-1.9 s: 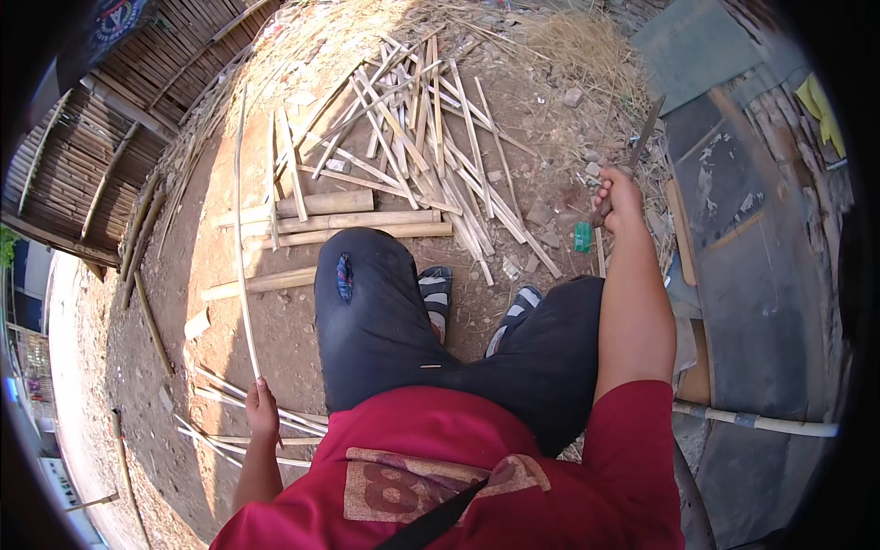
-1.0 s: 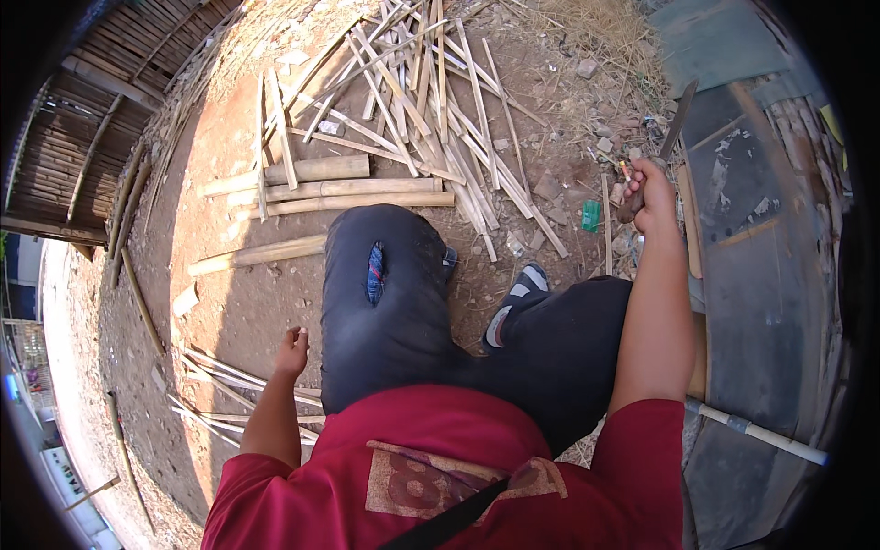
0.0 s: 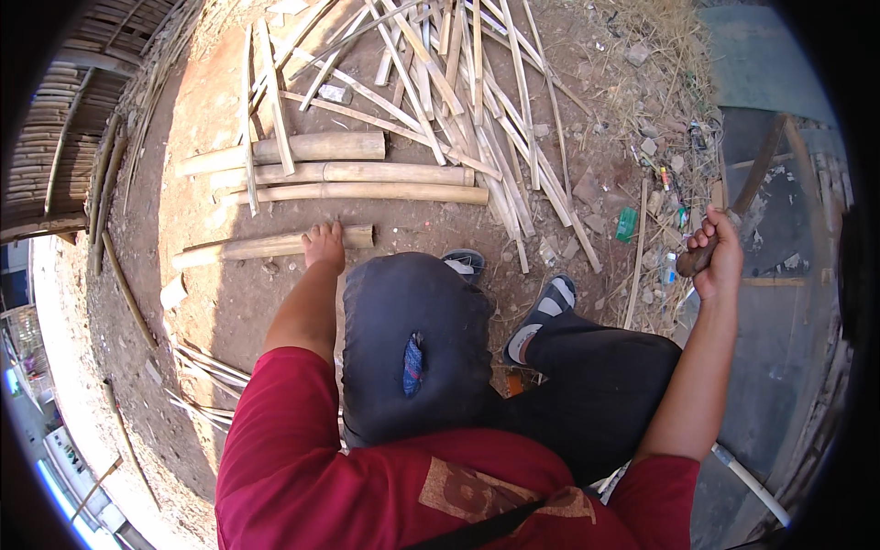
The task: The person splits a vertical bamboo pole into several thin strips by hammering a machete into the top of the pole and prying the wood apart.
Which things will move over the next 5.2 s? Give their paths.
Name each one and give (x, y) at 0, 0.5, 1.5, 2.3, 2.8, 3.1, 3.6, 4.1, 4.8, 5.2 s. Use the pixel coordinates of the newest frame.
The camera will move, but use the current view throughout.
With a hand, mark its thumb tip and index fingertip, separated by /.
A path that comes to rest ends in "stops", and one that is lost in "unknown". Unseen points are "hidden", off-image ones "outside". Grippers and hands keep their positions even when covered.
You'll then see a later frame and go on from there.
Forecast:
machete with wooden handle: (738, 206) (722, 174) (784, 238) (781, 285) (779, 280) (818, 307) hidden hidden hidden hidden
thick bamboo pole: (275, 246) (281, 212) (774, 317) (783, 355) (770, 292) (832, 338) (785, 336) hidden (744, 334) (747, 306)
left hand: (344, 251)/(334, 224) (347, 206)/(337, 166) unknown
right hand: (712, 206)/(713, 216) (687, 196)/(692, 204) (763, 245)/(755, 240) (766, 284)/(758, 281) (764, 283)/(755, 278) (800, 332)/(793, 304) unknown

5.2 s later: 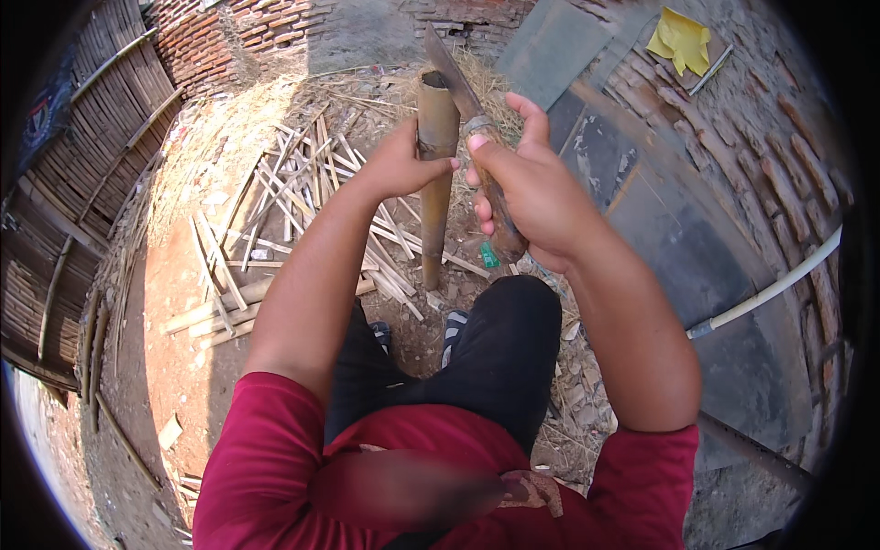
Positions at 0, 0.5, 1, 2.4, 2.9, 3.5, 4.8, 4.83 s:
machete with wooden handle: (473, 117) (442, 120) (425, 108) (390, 95) (290, 86) (355, 85) (379, 83) (379, 86)
hammer with dark handle: hidden hidden hidden hidden (545, 399) (541, 388) (534, 32) (553, 25)
left hand: (448, 150)/(422, 124) (456, 265)/(412, 183) (386, 200)/(363, 170) (345, 144)/(321, 129) (253, 120)/(252, 132) (289, 142)/(276, 120) (317, 125)/(302, 102) (317, 126)/(301, 102)
right hand: (475, 139)/(512, 113) (430, 118)/(480, 125) (474, 133)/(532, 114) (427, 156)/(465, 120) (581, 400)/(585, 399) (540, 406)/(551, 402) (567, 65)/(570, 70) (575, 57)/(576, 64)

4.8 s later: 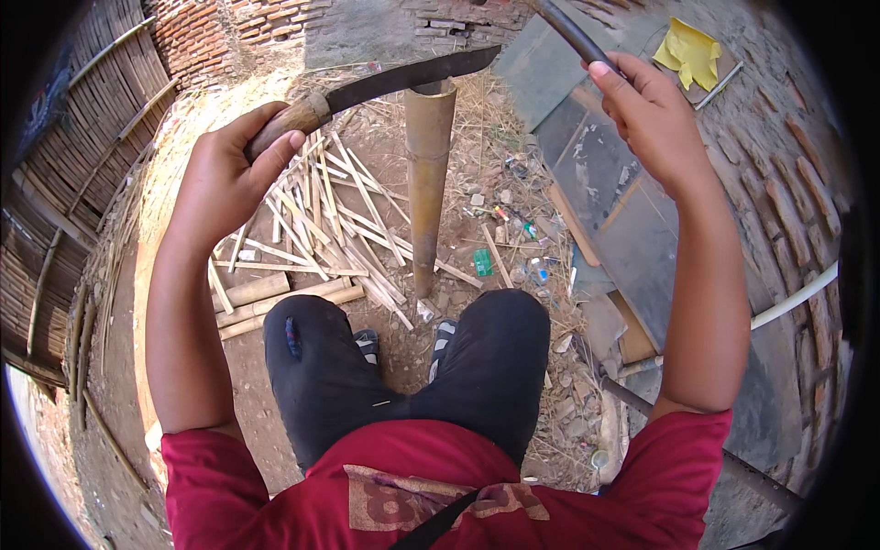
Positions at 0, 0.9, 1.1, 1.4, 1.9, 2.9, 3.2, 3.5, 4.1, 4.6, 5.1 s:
machete with wooden handle: (367, 88) (365, 99) (363, 101) (359, 98) (357, 99) (359, 95) (365, 96) (361, 97) (363, 100) stops
hammer with dark handle: (567, 27) (530, 65) (602, 33) (608, 28) (529, 63) (540, 46) (425, 101) (486, 40) (520, 36) (492, 49) (442, 96)
left hand: (296, 133)/(280, 105) (303, 149)/(282, 119) (301, 151)/(281, 123) (299, 148)/(277, 121) (300, 142)/(277, 117) (301, 134)/(279, 107) (309, 133)/(284, 112) (308, 135)/(282, 120) (312, 140)/(280, 144) (315, 150)/(275, 158) (314, 155)/(270, 167)
right hand: (590, 66)/(587, 72) (573, 105)/(583, 110) (597, 87)/(597, 97) (603, 84)/(600, 95) (569, 95)/(577, 100) (565, 89)/(570, 104) (483, 111)/(497, 116) (513, 91)/(527, 109) (521, 91)/(534, 107) (512, 96)/(528, 111) (497, 124)/(519, 138)

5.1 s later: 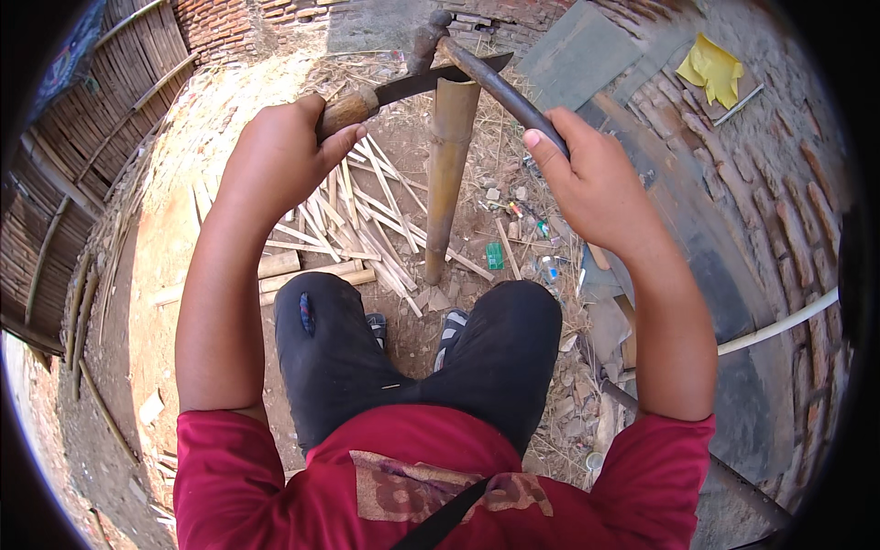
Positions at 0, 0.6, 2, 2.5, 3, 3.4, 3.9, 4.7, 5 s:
hammer with dark handle: (492, 85) (495, 66) (570, 56) (596, 54) (558, 74) (576, 57) (603, 56) (589, 59) (566, 76)
left hand: (356, 129)/(308, 137) (361, 138)/(316, 143) (333, 114)/(315, 102) (311, 116)/(304, 108) (316, 118)/(308, 109) (311, 118)/(303, 107) (310, 119)/(303, 107) (304, 115)/(300, 106) (299, 117)/(296, 110)
right hand: (544, 118)/(559, 134) (539, 113)/(555, 130) (596, 95)/(605, 112) (611, 98)/(620, 120) (602, 101)/(611, 116) (611, 95)/(620, 120) (616, 87)/(620, 107) (621, 104)/(628, 127) (603, 117)/(614, 139)

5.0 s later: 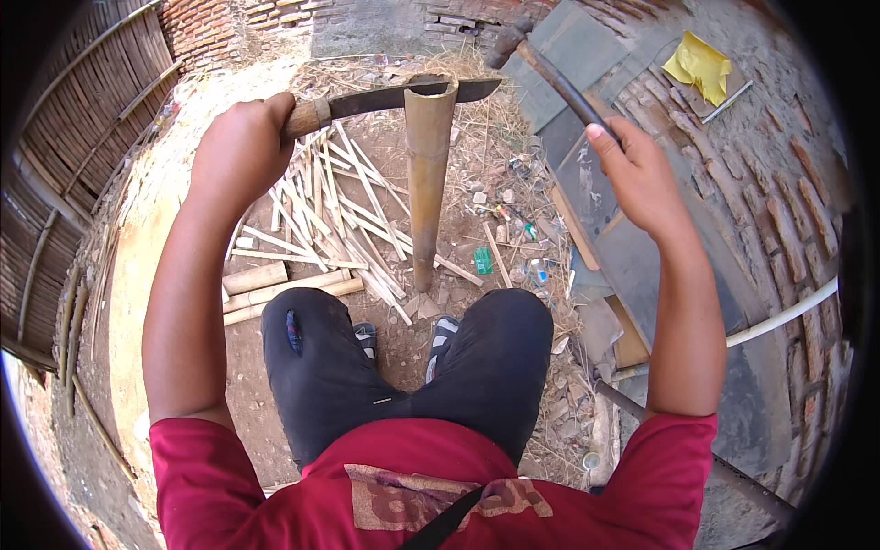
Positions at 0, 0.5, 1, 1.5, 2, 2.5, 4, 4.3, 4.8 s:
machete with wooden handle: (380, 99) (378, 99) (373, 96) (385, 95) (383, 102) (388, 102) (398, 107) (401, 107) (392, 97)
hammer with dark handle: (557, 81) (607, 51) (558, 71) (611, 35) (459, 97) (536, 54) (469, 114) (469, 121) (557, 103)
left hand: (282, 130)/(278, 122) (279, 130)/(279, 123) (281, 125)/(273, 118) (290, 119)/(287, 111) (293, 124)/(286, 122) (294, 130)/(290, 128) (312, 137)/(310, 134) (311, 139)/(311, 136) (307, 124)/(303, 119)
right hand: (596, 123)/(606, 146) (604, 105)/(608, 128) (584, 116)/(590, 134) (589, 85)/(585, 113) (508, 126)/(526, 147) (524, 123)/(542, 147) (515, 154)/(532, 170) (504, 169)/(522, 178) (583, 137)/(588, 154)

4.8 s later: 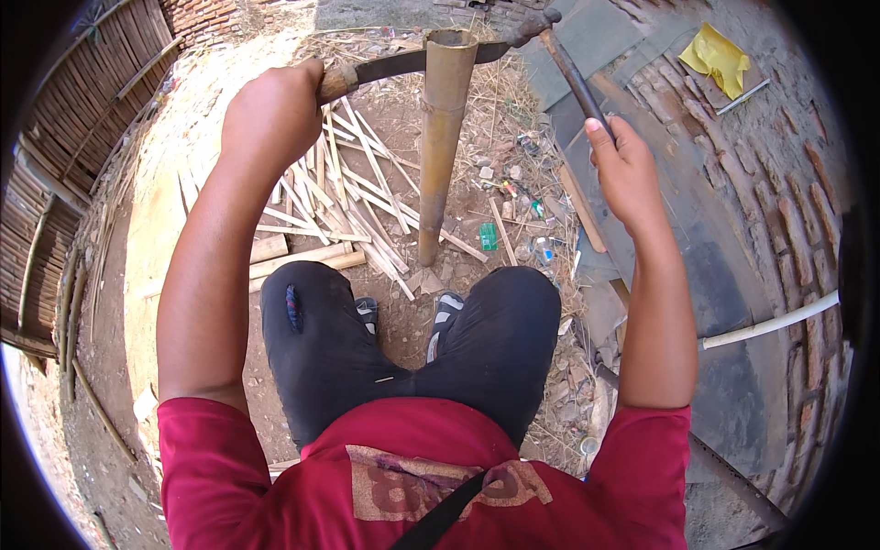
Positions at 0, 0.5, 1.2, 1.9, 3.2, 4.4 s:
machete with wooden handle: (397, 63) hidden hidden (391, 37) (392, 48) (395, 55)
thick bamboo pole: (439, 148) (455, 128) (448, 116) (442, 106) (431, 127) (431, 127)
hammer with dark handle: (572, 77) (624, 99) (602, 120) (601, 124) (549, 99) (607, 34)
left hand: (305, 91)/(301, 86) (303, 38)/(292, 22) (323, 16)/(301, 29) (310, 62)/(313, 40) (325, 81)/(304, 74) (316, 83)/(303, 75)
right hand: (599, 114)/(602, 132) (629, 141)/(622, 161) (607, 162)/(598, 175) (607, 169)/(597, 181) (578, 123)/(591, 142) (606, 77)/(611, 108)

